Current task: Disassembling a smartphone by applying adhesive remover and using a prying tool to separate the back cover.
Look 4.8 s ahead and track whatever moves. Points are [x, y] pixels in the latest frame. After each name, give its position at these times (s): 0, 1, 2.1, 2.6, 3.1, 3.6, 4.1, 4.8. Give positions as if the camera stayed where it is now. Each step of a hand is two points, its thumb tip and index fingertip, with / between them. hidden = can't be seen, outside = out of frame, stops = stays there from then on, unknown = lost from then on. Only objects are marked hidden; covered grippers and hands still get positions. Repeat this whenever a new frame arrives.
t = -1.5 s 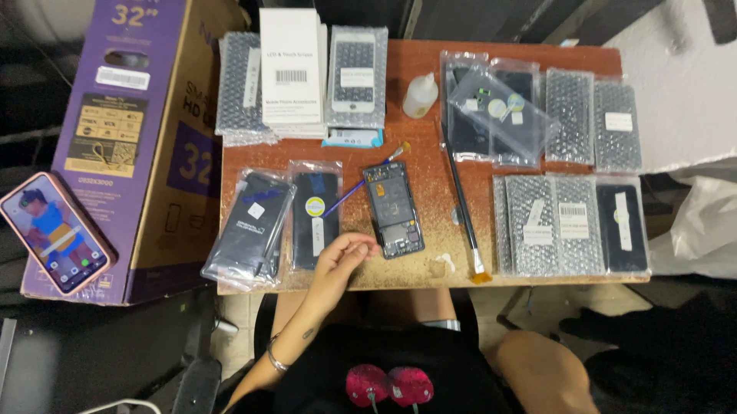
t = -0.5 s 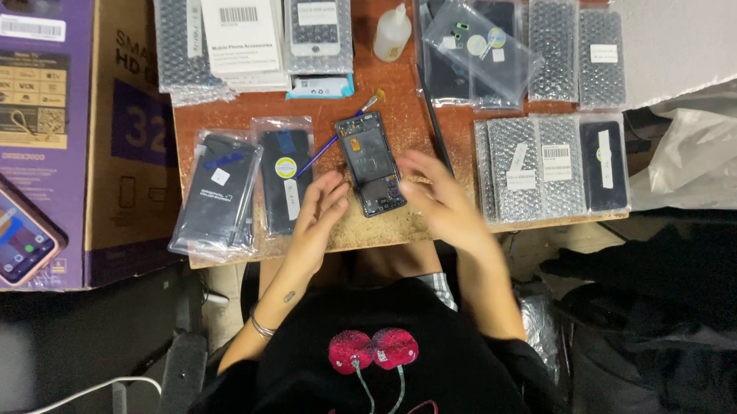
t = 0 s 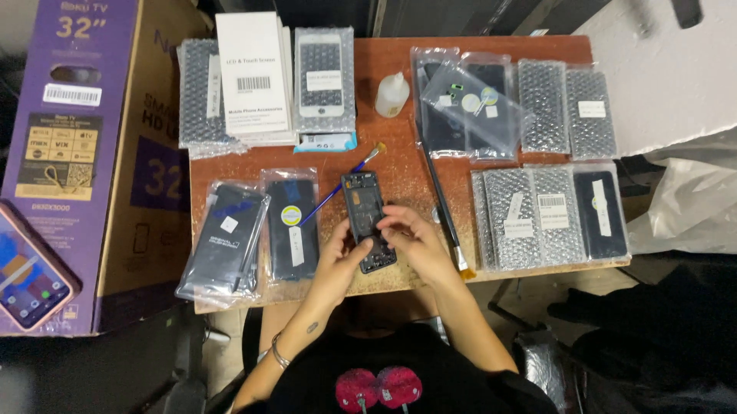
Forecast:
opened black smartphone frame: [368, 221] [319, 242] [335, 256] [348, 255] [348, 265] [350, 270] [340, 261] [332, 254]
translucent needle-tip squeeze bottle: [391, 95] [425, 121] [462, 260] [478, 253] [487, 231] [490, 229] [476, 259] [469, 252]
left hand: [375, 243]/[363, 214] [308, 281]/[299, 226] [319, 290]/[295, 228] [329, 288]/[308, 227] [326, 297]/[310, 233] [326, 302]/[312, 237] [321, 294]/[303, 229] [317, 289]/[292, 226]
right hand: [380, 234]/[381, 213] [403, 141]/[439, 107] [457, 289]/[471, 230] [466, 283]/[483, 221] [471, 259]/[495, 200] [477, 255]/[503, 196] [466, 285]/[487, 225] [458, 283]/[483, 222]

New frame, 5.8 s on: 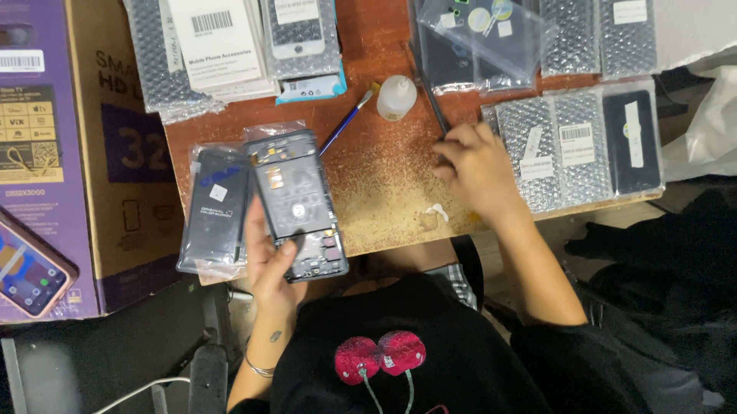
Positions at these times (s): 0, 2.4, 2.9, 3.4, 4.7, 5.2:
opened black smartphone frame: [297, 205] [375, 182] [369, 178] [365, 187] [371, 206] [358, 211]
thin metal prying pick: [436, 167] [436, 167] [436, 167] [436, 167] [442, 177] [449, 177]
right hand: [435, 166]/[436, 148] [452, 230]/[381, 159] [446, 242]/[384, 160] [437, 245]/[376, 168] [436, 178]/[446, 165] [442, 185]/[455, 168]

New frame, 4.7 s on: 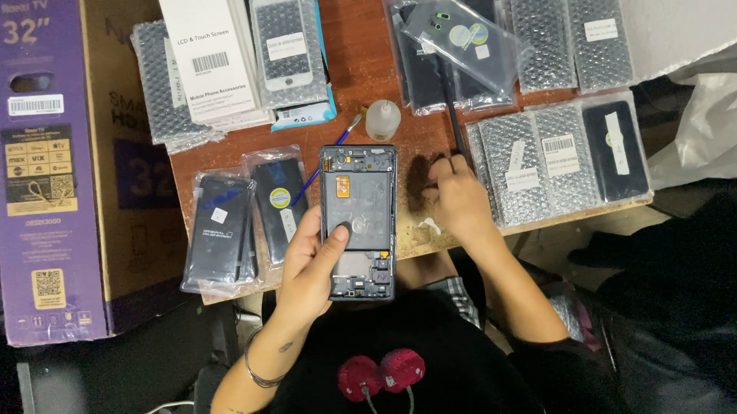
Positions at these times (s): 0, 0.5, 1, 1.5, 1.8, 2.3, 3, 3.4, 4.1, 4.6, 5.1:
opened black smartphone frame: [358, 222] [345, 226] [353, 237] [346, 248] [333, 248] [340, 257] [333, 253] [334, 252] stops
thin metal prying pick: [431, 191] [439, 191] [390, 216] [364, 243] [360, 237] [342, 250] [342, 253] [337, 252] [342, 246] [345, 247] [352, 248]
left hand: [343, 225]/[344, 195] [325, 234]/[328, 203] [331, 244]/[318, 200] [331, 253]/[301, 197] [326, 256]/[294, 200] [326, 267]/[294, 210] [322, 263]/[292, 209] [324, 265]/[292, 211] [327, 261]/[295, 208] stops
right hand: [429, 193]/[437, 180] [435, 199]/[447, 182] [397, 227]/[391, 207] [384, 246]/[377, 233] [381, 245]/[374, 230] [364, 244]/[355, 238] [365, 255]/[349, 248] [361, 252]/[344, 245] [365, 248]/[346, 240] [368, 249]/[352, 240] [371, 255]/[369, 238]

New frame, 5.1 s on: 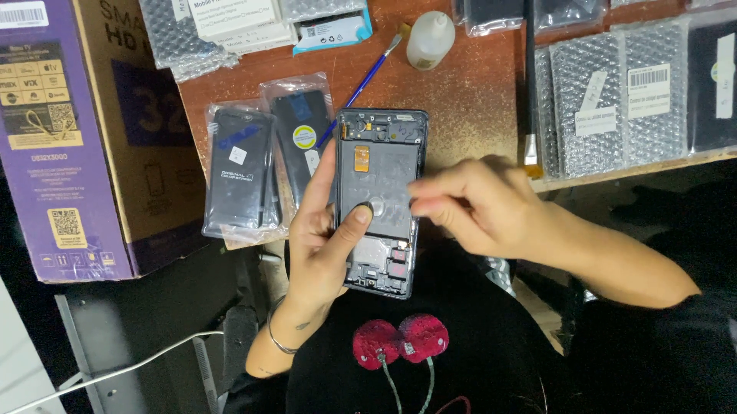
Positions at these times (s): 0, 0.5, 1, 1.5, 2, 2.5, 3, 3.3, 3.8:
opened black smartphone frame: [380, 202] [384, 207] [390, 211] [379, 212] [375, 211] [367, 205] [361, 200] [380, 206] [387, 209]
thin metal prying pick: [412, 200] [420, 206] [443, 163] [448, 179] [434, 174] [422, 187] [413, 205] [419, 221] [420, 190]
left hand: [366, 212]/[333, 146] [368, 212]/[346, 146] [372, 215]/[356, 149] [364, 228]/[324, 156] [363, 229]/[318, 158] [358, 223]/[311, 156] [352, 217]/[306, 151] [364, 215]/[333, 144] [371, 212]/[358, 145]
right hand: [422, 208]/[420, 187] [430, 213]/[440, 190] [453, 175]/[468, 161] [458, 178]/[477, 160] [440, 184]/[459, 167] [430, 199]/[448, 182] [420, 216]/[434, 196] [428, 229]/[437, 205] [423, 199]/[430, 202]

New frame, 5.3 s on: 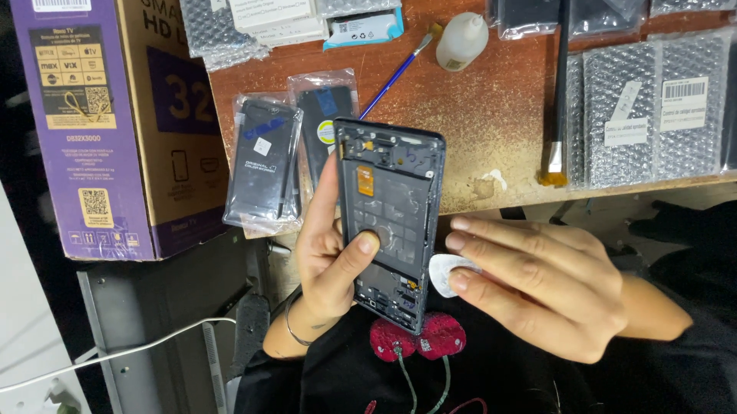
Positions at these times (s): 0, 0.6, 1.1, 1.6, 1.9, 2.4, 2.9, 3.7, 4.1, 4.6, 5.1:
opened black smartphone frame: [389, 221] [389, 217] [390, 213] [388, 210] [388, 209] [387, 210] [387, 210] [386, 213] [401, 216] [414, 222] [420, 225]
thin metal prying pick: [449, 274] [455, 267] [461, 238] [460, 226] [459, 219] [459, 211] [459, 205] [467, 168] [474, 187] [480, 219] [492, 200]
left hand: [370, 237]/[335, 159] [375, 235]/[332, 158] [380, 231]/[333, 159] [380, 228]/[333, 157] [380, 226]/[334, 155] [380, 225]/[334, 156] [379, 226]/[334, 156] [378, 225]/[337, 155] [387, 236]/[343, 168] [396, 247]/[353, 184] [397, 251]/[355, 189]
right hand: [463, 296]/[456, 275] [473, 292]/[463, 266] [482, 257]/[470, 237] [482, 235]/[467, 222] [482, 228]/[466, 215] [484, 216]/[464, 204] [479, 208]/[462, 197] [480, 170]/[473, 160] [491, 181]/[484, 182] [488, 215]/[488, 203] [501, 205]/[508, 178]

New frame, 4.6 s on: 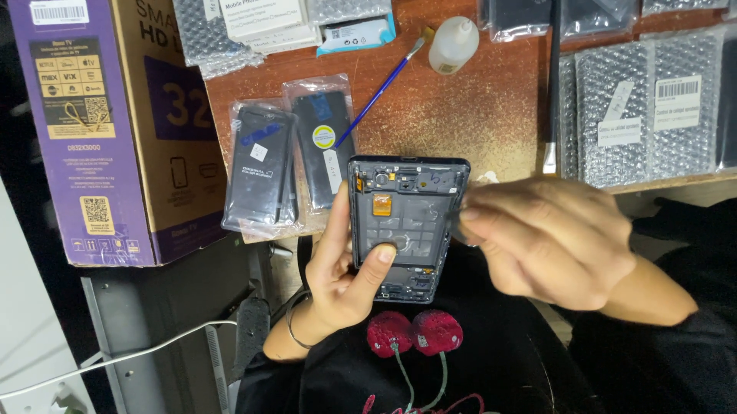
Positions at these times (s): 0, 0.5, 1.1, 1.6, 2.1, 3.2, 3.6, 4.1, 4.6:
opened black smartphone frame: [403, 228] [409, 231] [404, 234] [404, 236] [406, 242] [416, 229] [412, 226] [395, 218] [394, 216]
thin metal prying pick: [462, 225] [474, 206] [457, 214] [463, 205] [470, 195] [483, 172] [456, 212] [424, 260] hidden
left hand: [386, 253]/[343, 191] [387, 257]/[344, 196] [386, 259]/[345, 197] [386, 260]/[345, 197] [389, 248]/[360, 176] [390, 231]/[381, 160] [386, 223]/[377, 154] [372, 220]/[350, 151] [376, 229]/[343, 160]
right hand: [470, 222]/[470, 210] [482, 211]/[489, 185] [470, 213]/[463, 190] [477, 210]/[462, 196] [479, 202]/[469, 181] [490, 195]/[482, 179] [459, 227]/[442, 217] [453, 221]/[436, 208] [442, 234]/[420, 220]

